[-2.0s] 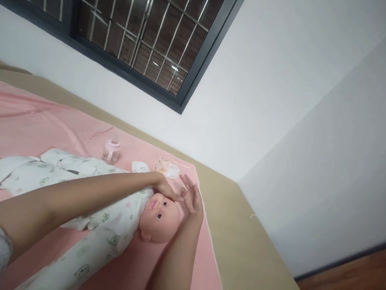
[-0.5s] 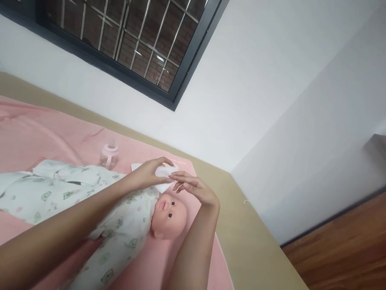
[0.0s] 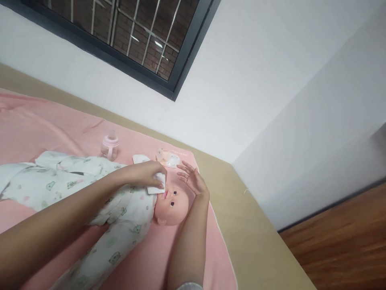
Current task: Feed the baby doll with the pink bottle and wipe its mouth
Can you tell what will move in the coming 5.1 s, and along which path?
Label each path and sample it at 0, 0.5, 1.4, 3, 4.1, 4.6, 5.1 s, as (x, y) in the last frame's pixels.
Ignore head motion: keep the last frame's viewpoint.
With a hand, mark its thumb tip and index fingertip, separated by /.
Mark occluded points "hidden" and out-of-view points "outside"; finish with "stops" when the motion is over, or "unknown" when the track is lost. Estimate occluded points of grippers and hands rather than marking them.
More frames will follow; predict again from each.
left hand: (162, 188)/(159, 187) (160, 196)/(159, 195) (162, 186)/(160, 185) (162, 186)/(163, 190) (158, 188)/(159, 192) (160, 185)/(164, 190) (164, 187)/(167, 192)
right hand: (194, 167)/(183, 164) (181, 173)/(176, 173) (180, 175)/(177, 174) (179, 176)/(176, 173) unknown

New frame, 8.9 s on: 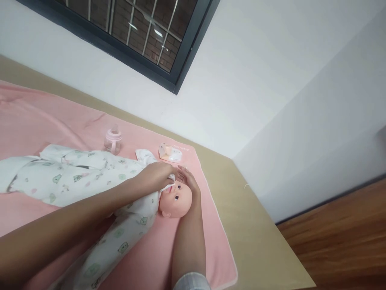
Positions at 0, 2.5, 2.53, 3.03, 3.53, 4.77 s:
pink baby bottle: (112, 141) (113, 140) (113, 140) (114, 142) (117, 137) (163, 156)
folded white wipe: (170, 181) (169, 167) (169, 167) (169, 167) (169, 167) hidden
left hand: (170, 181)/(172, 185) (107, 148)/(116, 132) (107, 148)/(116, 133) (111, 148)/(118, 136) (119, 142)/(120, 132) (165, 163)/(173, 137)

